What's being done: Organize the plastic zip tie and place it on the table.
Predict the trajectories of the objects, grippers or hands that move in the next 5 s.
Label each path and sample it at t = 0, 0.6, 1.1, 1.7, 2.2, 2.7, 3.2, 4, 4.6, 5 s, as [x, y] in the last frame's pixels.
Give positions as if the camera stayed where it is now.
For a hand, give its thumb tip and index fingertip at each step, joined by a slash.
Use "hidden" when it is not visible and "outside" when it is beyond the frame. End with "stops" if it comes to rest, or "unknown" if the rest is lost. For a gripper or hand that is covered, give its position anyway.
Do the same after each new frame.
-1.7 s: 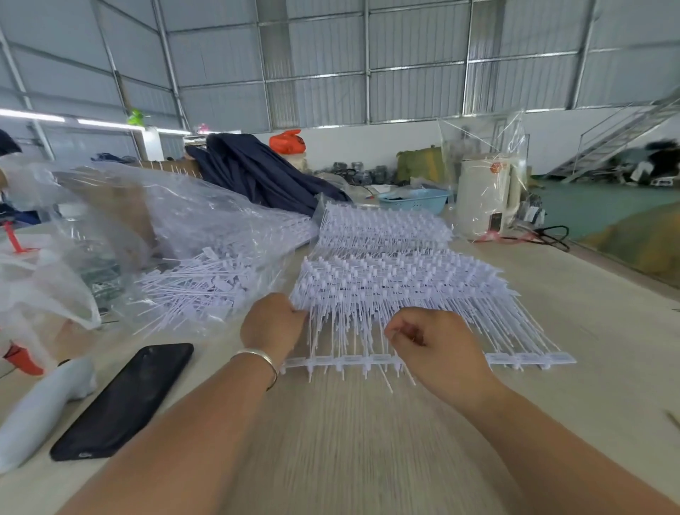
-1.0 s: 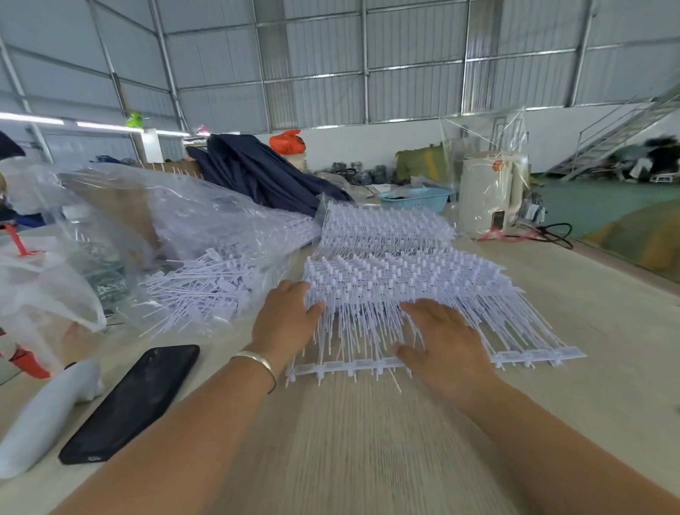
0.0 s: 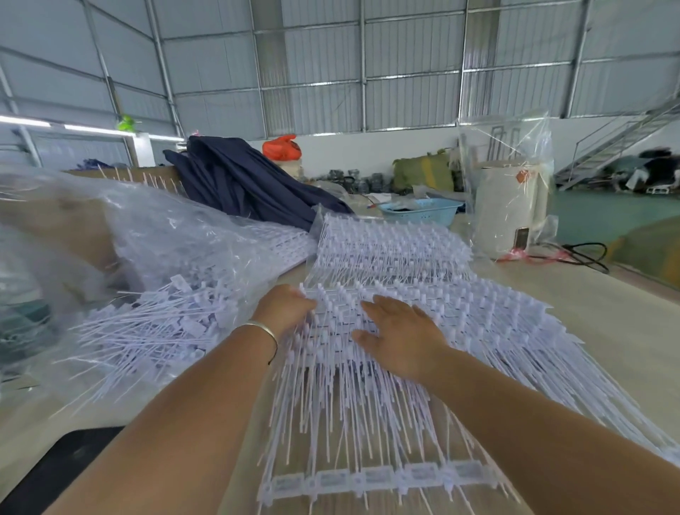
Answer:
strip of joined white zip ties: [409, 297] [408, 276] [456, 266] [466, 465] outside outside outside outside outside outside
left hand: [313, 303]/[311, 318] [313, 227]/[312, 221] [319, 280]/[323, 262] [313, 405]/[315, 409] [371, 452]/[374, 440] [346, 457]/[351, 429] [352, 469]/[367, 472] [391, 483]/outside [364, 456]/[359, 484] [352, 446]/[299, 477]
right hand: [353, 327]/[363, 293] [362, 290]/[396, 242] [461, 265]/[393, 227] [415, 399]/[379, 371] [361, 437]/[345, 442] [405, 452]/[413, 467] [398, 464]/[392, 480] [387, 485]/[377, 488] [407, 478]/[401, 489] [409, 445]/[407, 459]

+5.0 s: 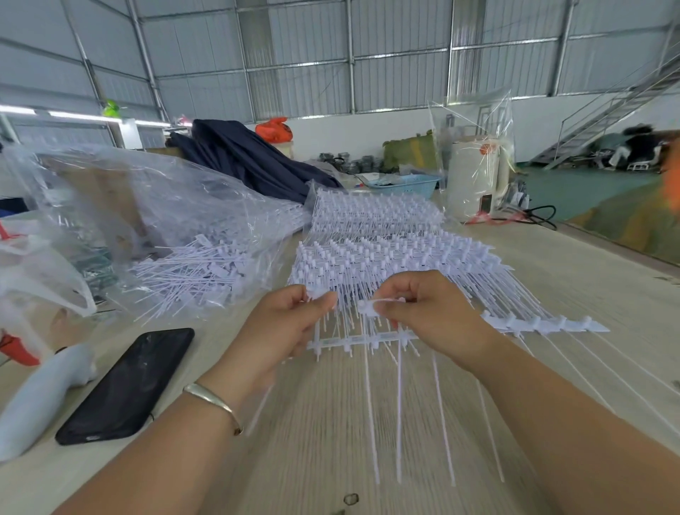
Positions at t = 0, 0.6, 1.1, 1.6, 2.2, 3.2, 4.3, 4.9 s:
strip of joined white zip ties: [462, 345] [433, 347] [425, 339] [424, 347] [422, 343] [431, 342] [417, 342] [412, 347]
bunch of loose white zip ties: [303, 324] [307, 331] [306, 328] [322, 340] [302, 332] [312, 326] [315, 326] [321, 331]
left hand: [340, 300]/[310, 315] [347, 294]/[345, 309] [342, 301]/[340, 309] [365, 314]/[357, 328] [343, 303]/[324, 316] [339, 278]/[332, 296] [340, 288]/[342, 302] [363, 301]/[357, 333]
right hand: [374, 302]/[373, 307] [358, 298]/[361, 282] [366, 295]/[364, 298] [355, 302]/[355, 306] [364, 302]/[380, 301] [383, 297]/[372, 293] [365, 295]/[363, 296] [360, 312]/[353, 306]

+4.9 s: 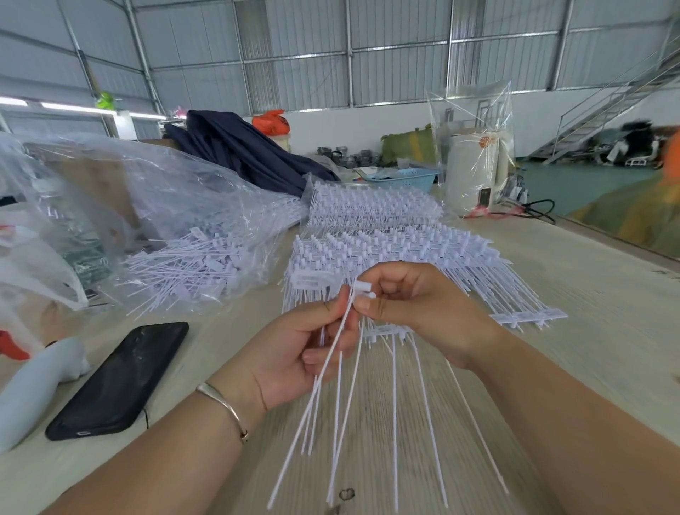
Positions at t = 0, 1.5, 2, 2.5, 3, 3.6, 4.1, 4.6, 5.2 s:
strip of joined white zip ties: [409, 340] [413, 334] [411, 335] [403, 341] [429, 330] [422, 334] [400, 323] [415, 324] [406, 325]
bunch of loose white zip ties: [317, 324] [298, 319] [308, 326] [318, 331] [297, 316] [311, 314] [301, 314] [309, 314] [313, 310]
left hand: [359, 293]/[353, 326] [344, 298]/[330, 303] [349, 298]/[348, 311] [365, 305]/[360, 320] [330, 283]/[316, 297] [366, 305]/[364, 303] [342, 292]/[344, 300] [328, 280]/[334, 301] [345, 287]/[317, 301]
right hand: [356, 305]/[350, 299] [373, 303]/[369, 300] [372, 296]/[371, 298] [365, 307]/[368, 299] [389, 284]/[389, 276] [358, 305]/[366, 282] [379, 272]/[374, 259] [385, 279]/[381, 283] [372, 281]/[374, 292]

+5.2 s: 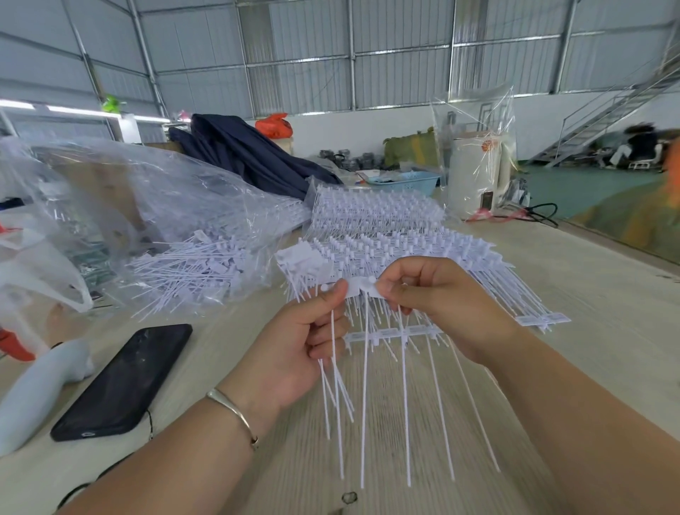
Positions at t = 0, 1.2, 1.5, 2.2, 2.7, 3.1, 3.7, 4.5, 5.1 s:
strip of joined white zip ties: [409, 329] [405, 336] [401, 336] [404, 339] [412, 340] [424, 346] [444, 348] [401, 343] [400, 334]
bunch of loose white zip ties: [317, 313] [311, 305] [314, 305] [312, 308] [321, 303] [320, 304] [321, 327] [318, 307] [307, 309]
left hand: [348, 290]/[321, 305] [352, 296]/[345, 307] [348, 282]/[352, 301] [357, 298]/[351, 318] [355, 292]/[351, 321] [355, 308]/[351, 329] [345, 358]/[330, 338] [367, 297]/[351, 315] [351, 293]/[327, 301]
right hand: [375, 285]/[377, 296] [367, 286]/[388, 298] [363, 287]/[373, 298] [368, 296]/[376, 305] [377, 294]/[374, 304] [378, 311]/[375, 316] [387, 315]/[386, 317] [368, 315]/[361, 299] [380, 286]/[381, 298]

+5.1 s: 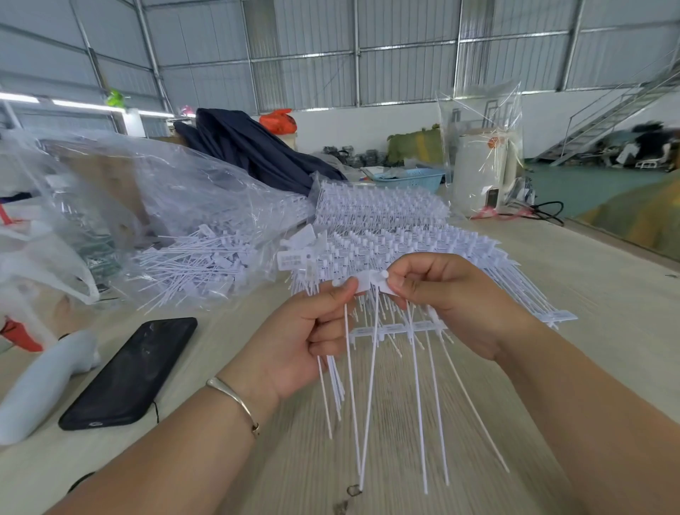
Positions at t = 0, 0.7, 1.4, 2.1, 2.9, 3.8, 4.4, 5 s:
strip of joined white zip ties: [406, 329] [398, 344] [399, 329] [442, 345] [392, 329] [376, 336] [392, 328] [429, 334]
bunch of loose white zip ties: [313, 303] [321, 317] [313, 297] [309, 302] [311, 301] [325, 309] [314, 296] [325, 307]
left hand: [357, 287]/[333, 295] [378, 308]/[354, 319] [361, 281]/[363, 292] [347, 307]/[322, 310] [359, 292]/[341, 305] [373, 306]/[348, 307] [357, 285]/[353, 298] [366, 293]/[351, 324]
right hand: [386, 281]/[387, 293] [371, 300]/[374, 314] [380, 274]/[381, 294] [392, 298]/[401, 310] [382, 286]/[381, 283] [363, 290]/[361, 303] [378, 281]/[396, 297] [388, 298]/[401, 307]

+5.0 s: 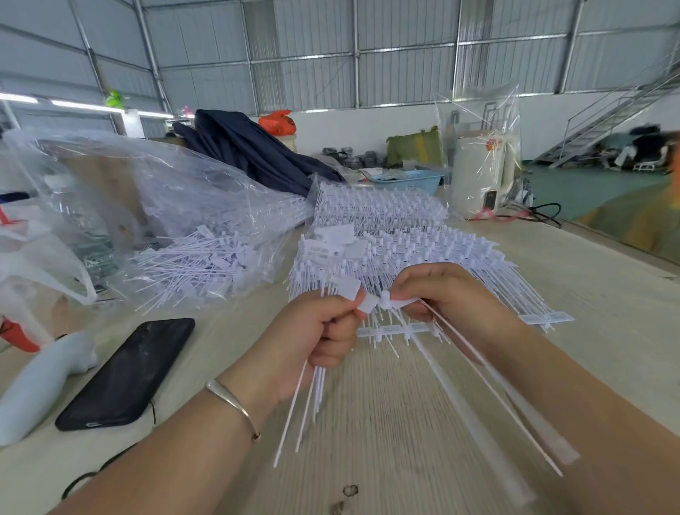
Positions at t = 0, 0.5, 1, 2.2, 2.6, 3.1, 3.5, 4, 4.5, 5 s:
strip of joined white zip ties: [425, 334] [406, 336] [372, 334] [369, 332] [376, 329] [428, 340] [375, 327] [363, 318] [369, 333] [366, 322]
bunch of loose white zip ties: [322, 308] [308, 309] [306, 307] [314, 316] [314, 303] [313, 318] [321, 311] [314, 318] [326, 323] [326, 311]
left hand: [363, 294]/[348, 324] [346, 271]/[319, 308] [362, 301]/[349, 309] [366, 287]/[349, 311] [355, 286]/[357, 309] [351, 294]/[335, 314] [368, 282]/[353, 304] [358, 287]/[331, 300] [382, 307]/[379, 328] [365, 282]/[373, 310]
right hand: [385, 298]/[398, 308] [394, 300]/[383, 305] [373, 304]/[369, 297] [366, 288]/[365, 298] [383, 287]/[381, 292] [394, 309]/[391, 304] [390, 308]/[381, 293] [386, 293]/[373, 284] [379, 310]/[378, 302] [377, 293]/[372, 295]

